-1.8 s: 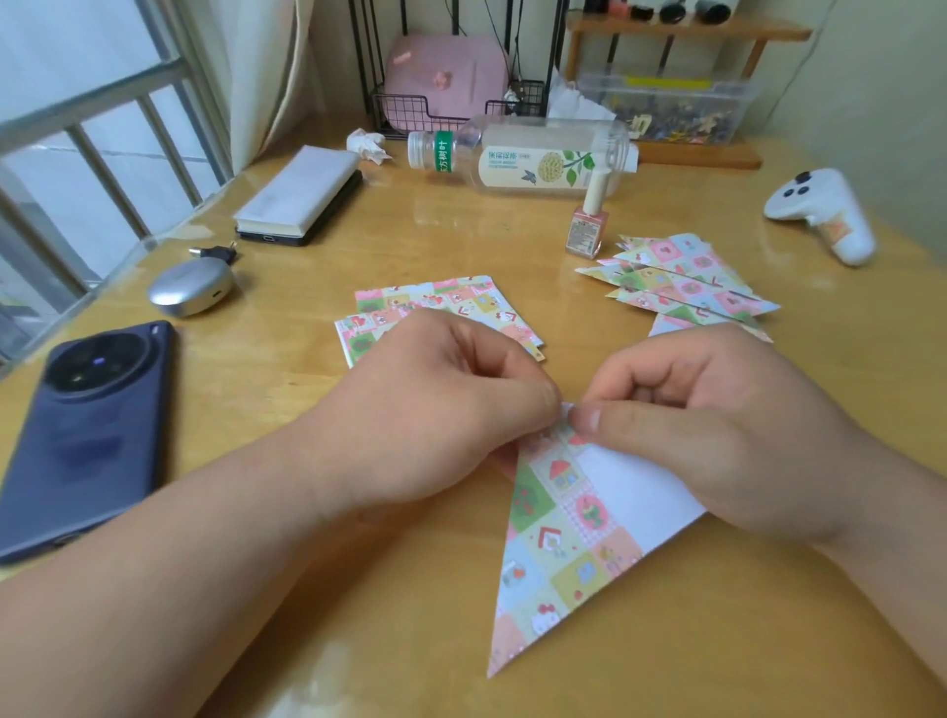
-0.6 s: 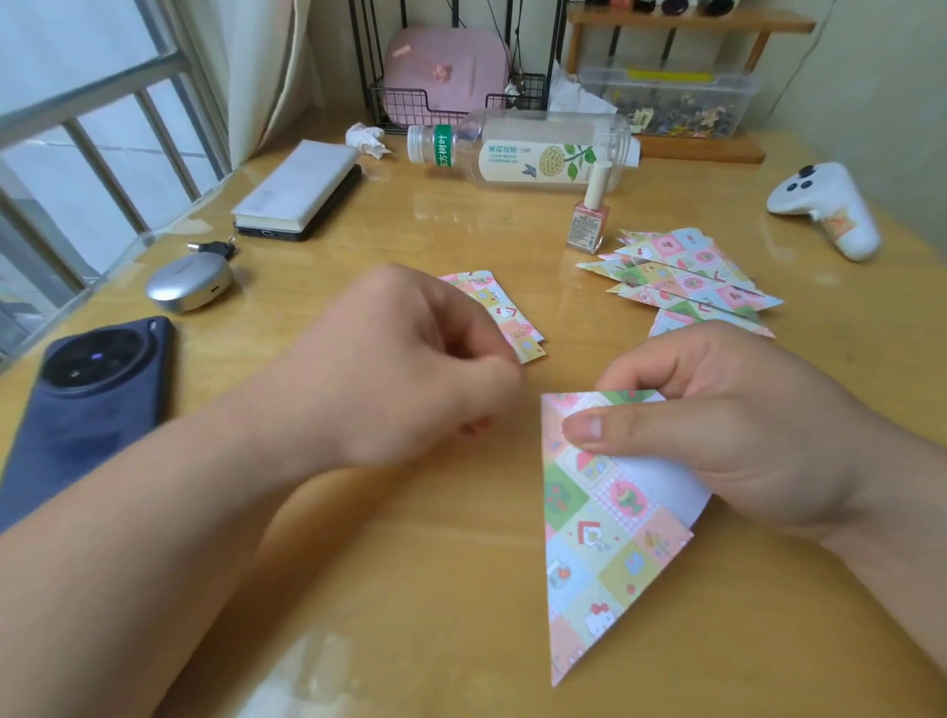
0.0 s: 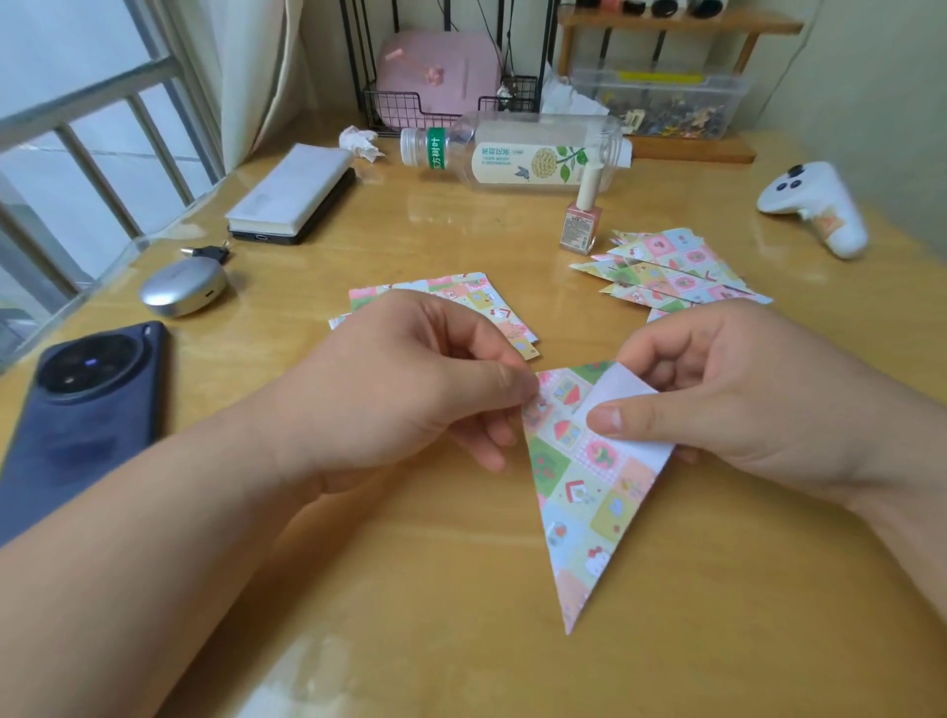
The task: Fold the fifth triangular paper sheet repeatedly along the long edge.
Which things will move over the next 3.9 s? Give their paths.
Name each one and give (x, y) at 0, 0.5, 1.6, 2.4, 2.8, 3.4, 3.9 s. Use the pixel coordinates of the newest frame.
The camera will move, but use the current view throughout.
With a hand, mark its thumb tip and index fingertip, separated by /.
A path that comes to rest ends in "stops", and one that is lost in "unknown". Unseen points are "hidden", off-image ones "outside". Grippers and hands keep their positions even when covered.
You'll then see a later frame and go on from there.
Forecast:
folded patterned origami paper: (589, 471) (591, 395) (599, 359) (619, 359) (619, 365) (590, 385) (579, 425)
left hand: (531, 390)/(521, 410) (531, 366)/(529, 365) (540, 347)/(544, 350) (525, 359)/(555, 342) (537, 362)/(533, 345) (535, 398)/(521, 392) (534, 422)/(531, 423)
right hand: (591, 429)/(606, 421) (587, 377)/(561, 359) (595, 347)/(561, 341) (613, 342)/(604, 326) (639, 306)/(593, 307) (588, 356)/(615, 312) (577, 399)/(586, 388)

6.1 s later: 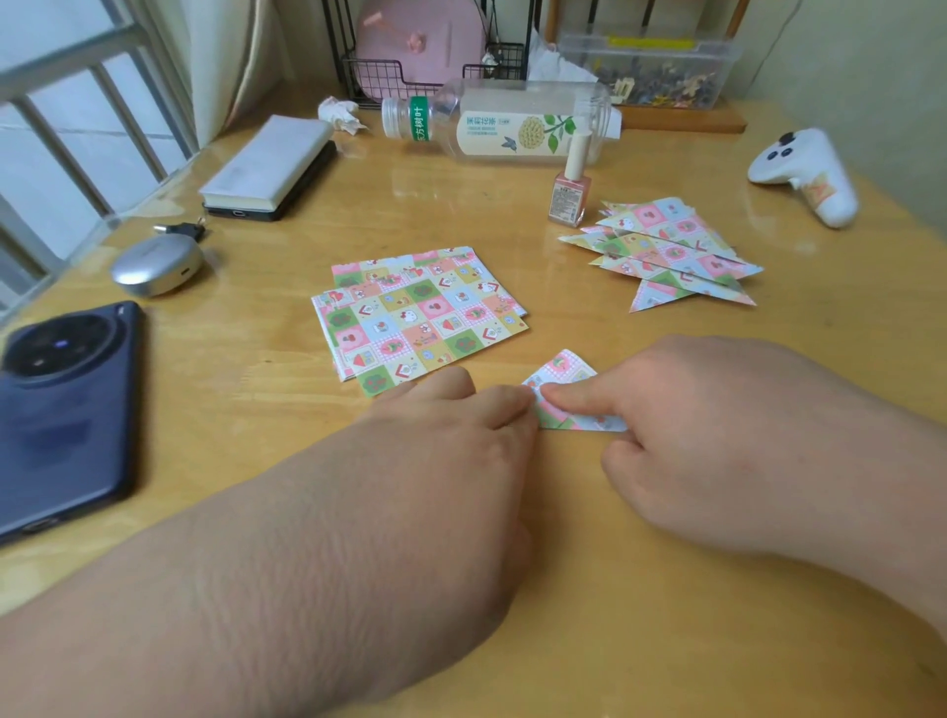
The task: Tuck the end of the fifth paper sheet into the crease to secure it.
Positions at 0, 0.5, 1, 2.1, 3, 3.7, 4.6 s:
folded patterned origami paper: (571, 400) (571, 403) (573, 399) (560, 344) (532, 337) (619, 264) (583, 363)

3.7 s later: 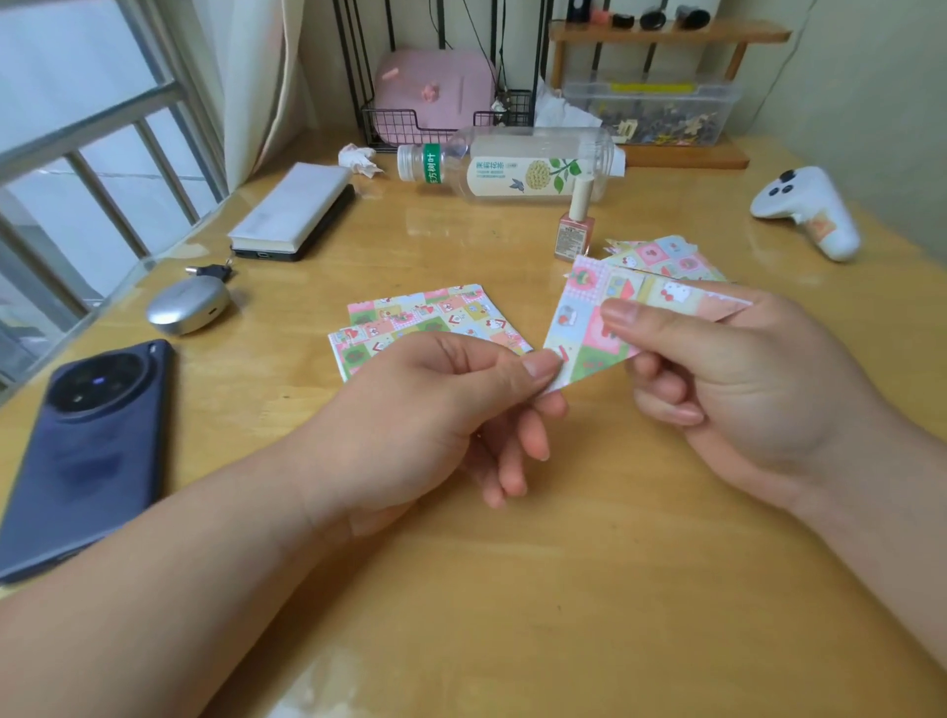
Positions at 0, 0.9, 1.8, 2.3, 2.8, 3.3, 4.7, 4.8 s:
folded patterned origami paper: (614, 311) (581, 405) (523, 364) (511, 354) (540, 351) (543, 359) (556, 432) (552, 425)
left hand: (567, 366)/(562, 423) (540, 340)/(503, 418) (507, 308)/(535, 365) (480, 310)/(484, 289) (524, 382)/(520, 281) (528, 336)/(523, 290) (572, 400)/(574, 395) (558, 390)/(561, 389)
right hand: (603, 322)/(627, 343) (555, 457)/(597, 496) (564, 425)/(549, 301) (579, 404)/(562, 397) (613, 365)/(603, 344) (620, 365)/(597, 345) (587, 383)/(565, 311) (590, 372)/(574, 321)

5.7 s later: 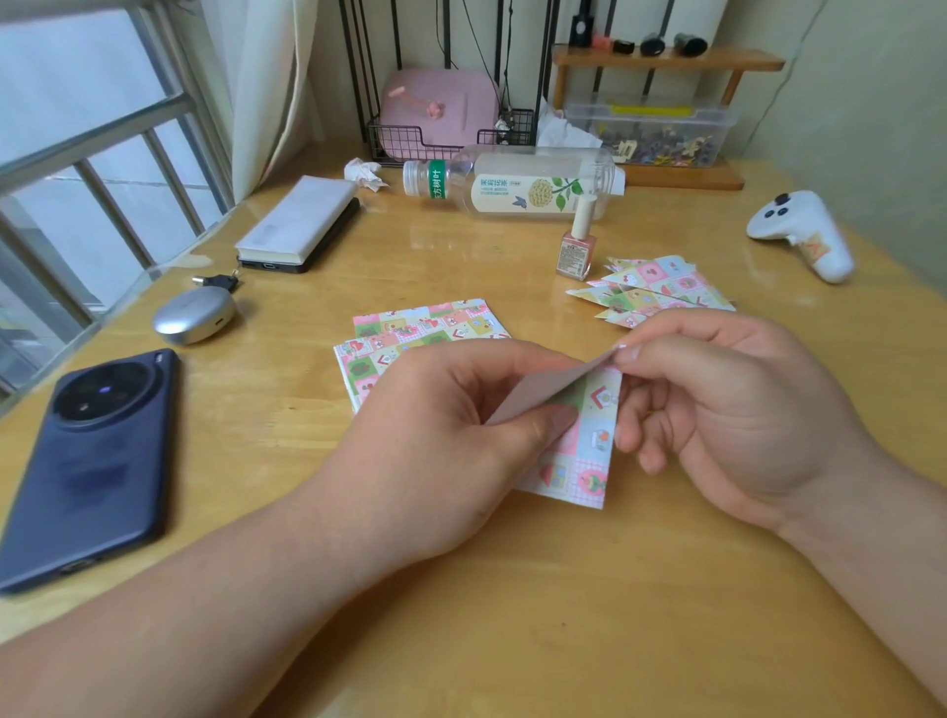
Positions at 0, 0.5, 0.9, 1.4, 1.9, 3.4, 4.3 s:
folded patterned origami paper: (571, 437) (574, 430) (562, 480) (564, 517) (586, 444) (632, 489) (617, 472)
left hand: (558, 417)/(594, 390) (580, 421)/(598, 378) (584, 435)/(570, 427) (574, 404)/(561, 418) (534, 390)/(502, 357) (572, 433)/(556, 457) (554, 422)/(544, 449)
right hand: (611, 355)/(613, 373) (624, 366)/(603, 374) (601, 388)/(576, 409) (574, 424)/(580, 440) (573, 402)/(584, 416) (563, 429)/(570, 444) (580, 429)/(566, 429)

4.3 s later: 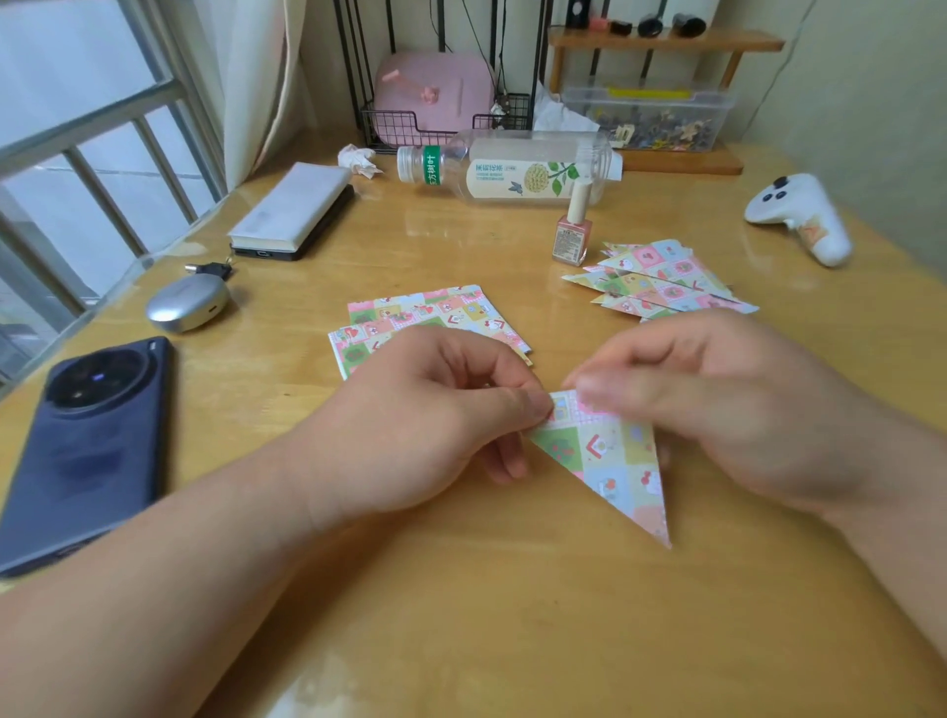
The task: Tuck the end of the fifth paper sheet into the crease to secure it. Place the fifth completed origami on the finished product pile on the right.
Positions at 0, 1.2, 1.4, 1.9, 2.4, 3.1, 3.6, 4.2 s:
folded patterned origami paper: (610, 452) (521, 418) (522, 445) (517, 495) (516, 511) (545, 494) (587, 418) (687, 305)
left hand: (547, 403)/(538, 431) (551, 342)/(548, 356) (574, 378)/(562, 381) (561, 403)/(556, 435) (562, 419)/(550, 448) (568, 419)/(579, 447) (538, 395)/(549, 422) (512, 379)/(512, 403)
right hand: (572, 408)/(559, 411) (541, 417)/(559, 420) (545, 397)/(557, 409) (570, 408)/(574, 418) (638, 369)/(627, 359) (596, 392)/(631, 425) (616, 354)/(610, 375) (697, 264)/(708, 294)

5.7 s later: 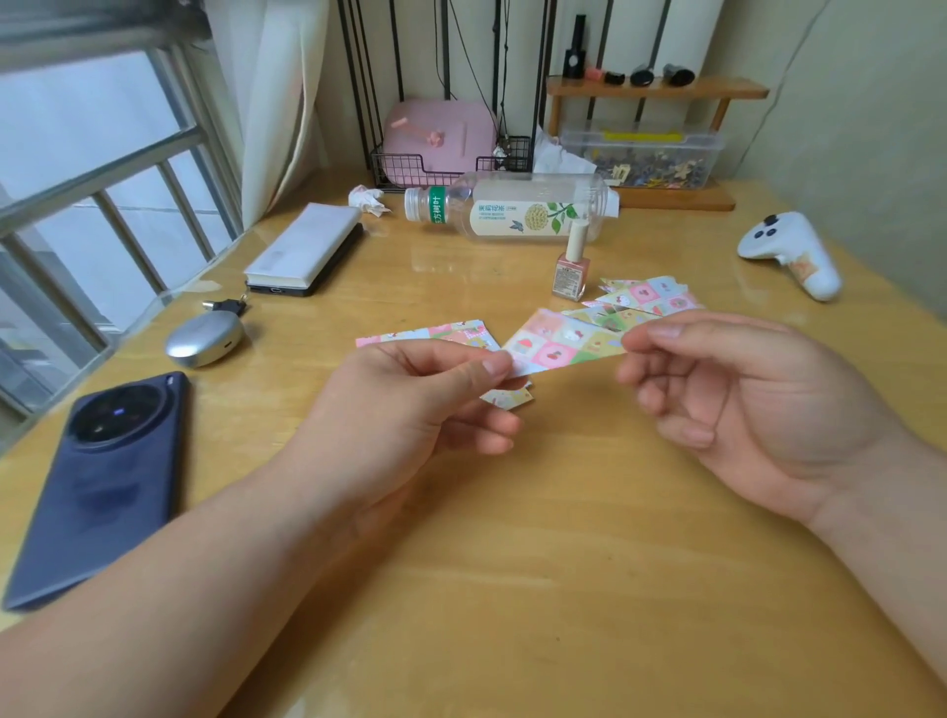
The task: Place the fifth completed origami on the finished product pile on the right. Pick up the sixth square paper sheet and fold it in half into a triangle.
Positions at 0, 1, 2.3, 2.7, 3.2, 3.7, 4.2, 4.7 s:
folded patterned origami paper: (559, 343) (645, 288) stops
patterned paper sheet with white back: (466, 355) (466, 355) (483, 391) (483, 378) (533, 379) (603, 487) (609, 489) (606, 507)
left hand: (509, 371)/(518, 389) (482, 389)/(475, 355) (488, 434)/(503, 351) (460, 374)/(469, 347) (500, 350)/(534, 368) (516, 428)/(506, 440) (525, 456)/(512, 469) (527, 507)/(524, 485)
right hand: (652, 345)/(623, 349) (683, 326)/(691, 344) (586, 426)/(592, 437) (584, 427)/(590, 438) (603, 367)/(617, 394) (601, 414)/(654, 428) (601, 420)/(590, 413) (594, 461)/(590, 439)

